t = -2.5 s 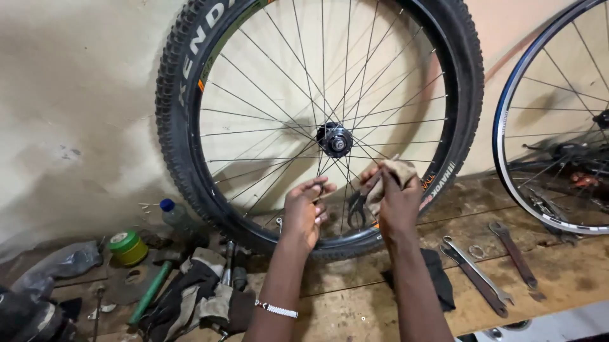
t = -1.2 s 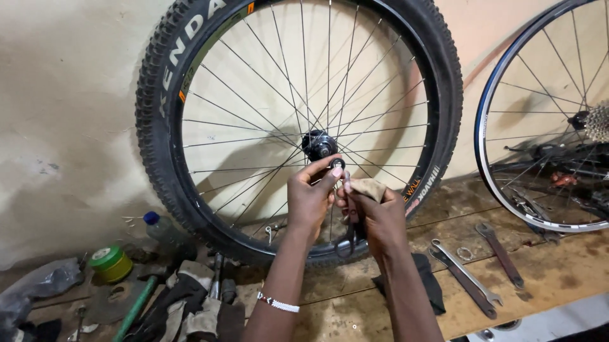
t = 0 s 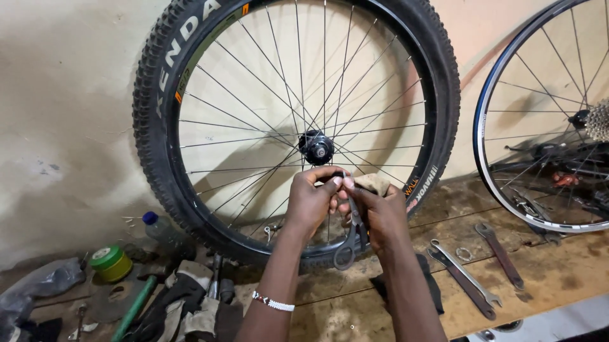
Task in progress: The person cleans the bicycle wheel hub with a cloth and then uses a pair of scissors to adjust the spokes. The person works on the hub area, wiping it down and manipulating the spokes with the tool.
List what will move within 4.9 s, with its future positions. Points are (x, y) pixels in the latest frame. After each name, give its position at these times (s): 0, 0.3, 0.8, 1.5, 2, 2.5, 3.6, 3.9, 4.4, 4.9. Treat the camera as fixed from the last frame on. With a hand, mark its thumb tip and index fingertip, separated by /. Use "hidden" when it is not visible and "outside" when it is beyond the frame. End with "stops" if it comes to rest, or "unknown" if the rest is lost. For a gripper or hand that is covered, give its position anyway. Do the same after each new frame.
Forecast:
black-handled scissors: (353, 226) (356, 221) (360, 225) (365, 241) (367, 247) (368, 244) (371, 244) (367, 243) (360, 230) (353, 227)
left hand: (340, 179)/(347, 173) (340, 174)/(341, 167) (338, 162)/(341, 165) (337, 163)/(337, 167) (344, 169)/(344, 175) (338, 161)/(341, 170) (340, 166)/(341, 176) (349, 171)/(347, 179) (324, 165)/(333, 173) (334, 172)/(333, 171)
right hand: (342, 182)/(350, 186) (349, 178)/(356, 180) (350, 179)/(355, 181) (354, 189)/(354, 182) (356, 190)/(356, 180) (356, 187)/(357, 179) (358, 191)/(354, 194) (354, 191)/(353, 190) (350, 178)/(355, 182) (345, 179)/(349, 183)

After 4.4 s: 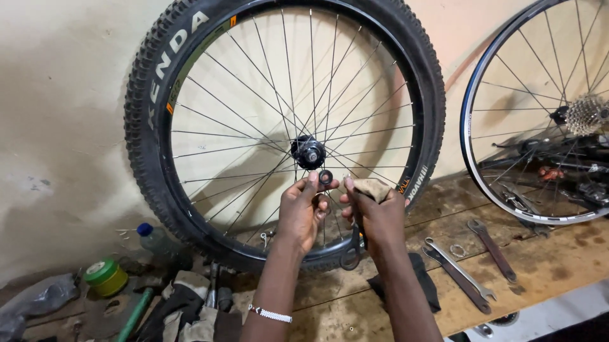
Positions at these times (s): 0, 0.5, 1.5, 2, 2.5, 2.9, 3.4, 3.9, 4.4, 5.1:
black-handled scissors: (353, 234) (347, 231) (357, 243) (362, 242) (347, 230) (345, 242) (348, 243) (347, 226) (346, 224) (348, 229)
beige cloth rag: (372, 189) (366, 188) (363, 187) (357, 193) (357, 188) (343, 193) (349, 191) (362, 184) (357, 187) (352, 190)
small black hub cone nuts: (325, 178) (326, 175) (338, 180) (334, 183) (307, 188) (316, 195) (316, 186) (333, 180) (321, 176) (324, 175)
left hand: (315, 171)/(325, 179) (326, 177)/(325, 177) (336, 183)/(335, 179) (329, 189)/(333, 187) (305, 154)/(323, 160) (301, 161)/(316, 166) (303, 170)/(307, 175) (335, 181)/(334, 177) (316, 176)/(320, 179) (321, 168)/(324, 177)
right hand: (341, 183)/(346, 186) (336, 184)/(341, 188) (347, 186)/(346, 183) (345, 191)/(344, 188) (339, 190)/(339, 184) (327, 198)/(325, 197) (330, 197)/(331, 197) (337, 182)/(342, 182) (341, 184)/(334, 176) (334, 192)/(333, 182)

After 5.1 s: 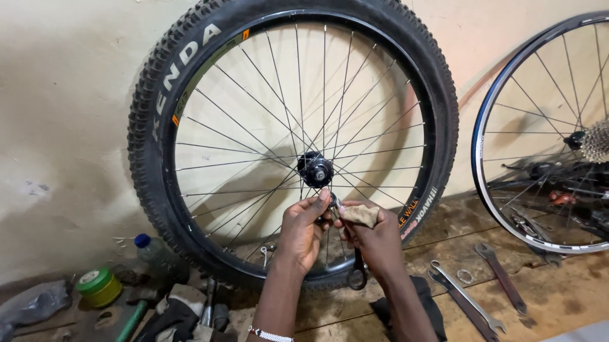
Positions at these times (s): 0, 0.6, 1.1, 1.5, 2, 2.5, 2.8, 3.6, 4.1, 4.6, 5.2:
black-handled scissors: (356, 256) (356, 261) (360, 276) (360, 279) (357, 259) (356, 256) (355, 258) (362, 285) (361, 284) (355, 259) (364, 255)
beige cloth rag: (361, 215) (363, 212) (355, 216) (353, 216) (364, 213) (365, 213) (364, 214) (359, 217) (353, 219) (368, 214) (373, 214)
left hand: (330, 192)/(332, 201) (331, 197)/(332, 199) (331, 195)/(331, 194) (331, 194)/(327, 199) (326, 193)/(325, 202) (337, 202)/(334, 197) (338, 202)/(344, 203) (334, 196)/(337, 199) (336, 197)/(336, 198) (335, 201)/(335, 186) (343, 205)/(334, 187)
right hand: (342, 216)/(341, 206) (347, 214)/(346, 207) (347, 217)/(344, 204) (351, 226)/(338, 208) (345, 214)/(345, 205) (347, 211)/(347, 204) (345, 215)/(348, 206) (343, 220)/(343, 208) (344, 230)/(337, 213) (344, 211)/(345, 203) (352, 209)/(352, 204)

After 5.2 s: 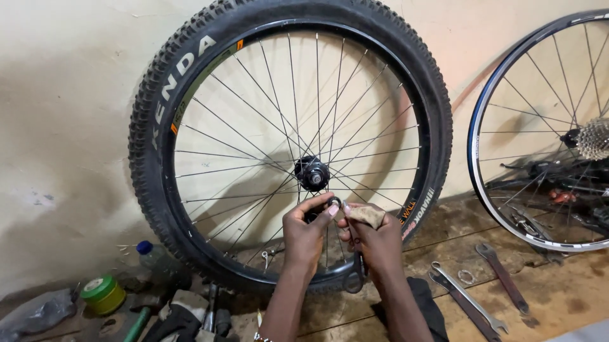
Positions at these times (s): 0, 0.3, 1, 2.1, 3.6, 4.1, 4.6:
black-handled scissors: (356, 256) (353, 255) (366, 273) (358, 299) (341, 307) stops
beige cloth rag: (367, 216) (363, 215) (353, 218) (345, 250) (343, 222) (336, 231) (322, 240)
small black hub cone nuts: (334, 203) (333, 200) (335, 199) (314, 208) (328, 226) (327, 223) hidden
left hand: (337, 208)/(328, 191) (335, 202)/(329, 195) (334, 199)/(332, 193) (307, 207)/(309, 209) (322, 220)/(326, 228) (321, 216)/(320, 223) (317, 216)/(310, 219)
right hand: (346, 212)/(347, 207) (342, 213)/(344, 206) (346, 216)/(342, 205) (339, 259)/(337, 260) (340, 214)/(338, 208) (334, 215)/(328, 222) (322, 218)/(321, 219)

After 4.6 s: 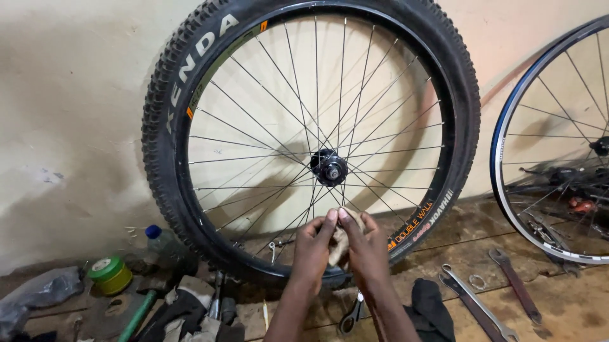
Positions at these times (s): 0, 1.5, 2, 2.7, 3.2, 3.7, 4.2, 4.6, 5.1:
beige cloth rag: (340, 239) (337, 236) (327, 246) (346, 238) (341, 243) (344, 239) (349, 238) (349, 234) (356, 240)
small black hub cone nuts: hidden hidden hidden hidden (336, 214) (347, 224) (337, 226) (321, 224) (325, 220)
left hand: (336, 214)/(328, 216) (339, 223)/(335, 220) (326, 216)/(332, 230) (338, 215)/(350, 223) (341, 219)/(344, 219) (342, 218)/(344, 233) (341, 229)/(337, 208) (316, 218)/(320, 217) (320, 216)/(329, 209)
right hand: (341, 216)/(340, 217) (344, 214)/(334, 226) (335, 220)/(332, 223) (350, 213)/(342, 219) (345, 226)/(344, 212) (354, 210)/(350, 240) (365, 206)/(354, 215) (356, 218)/(357, 213) (337, 230)/(333, 214)

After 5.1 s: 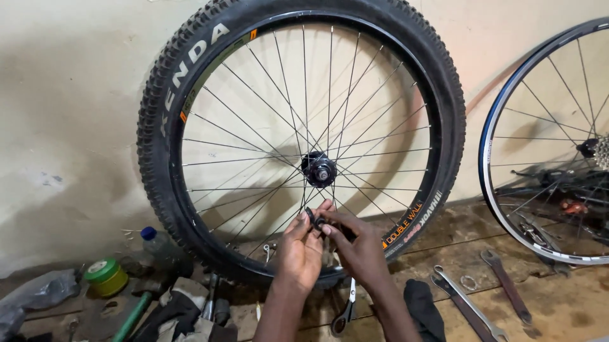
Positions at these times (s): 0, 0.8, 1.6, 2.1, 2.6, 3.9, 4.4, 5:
beige cloth rag: (343, 237) (332, 247) (340, 245) (329, 245) (335, 243) (332, 265) (325, 265) (330, 274)
small black hub cone nuts: (314, 219) (326, 220) (322, 226) (308, 220) (317, 234) (324, 238) (320, 236) hidden
left hand: (308, 215)/(318, 208) (322, 224)/(320, 221) (317, 227)/(320, 227) (305, 222)/(306, 222) (314, 233)/(313, 233) (320, 237)/(319, 237) (320, 240)/(318, 240) (319, 242)/(315, 239)
right hand: (323, 227)/(320, 212) (339, 221)/(334, 212) (358, 224)/(356, 225) (339, 231)/(339, 226) (352, 228)/(350, 224) (347, 229)/(338, 233) (329, 239)/(325, 234) (328, 239)/(329, 235)

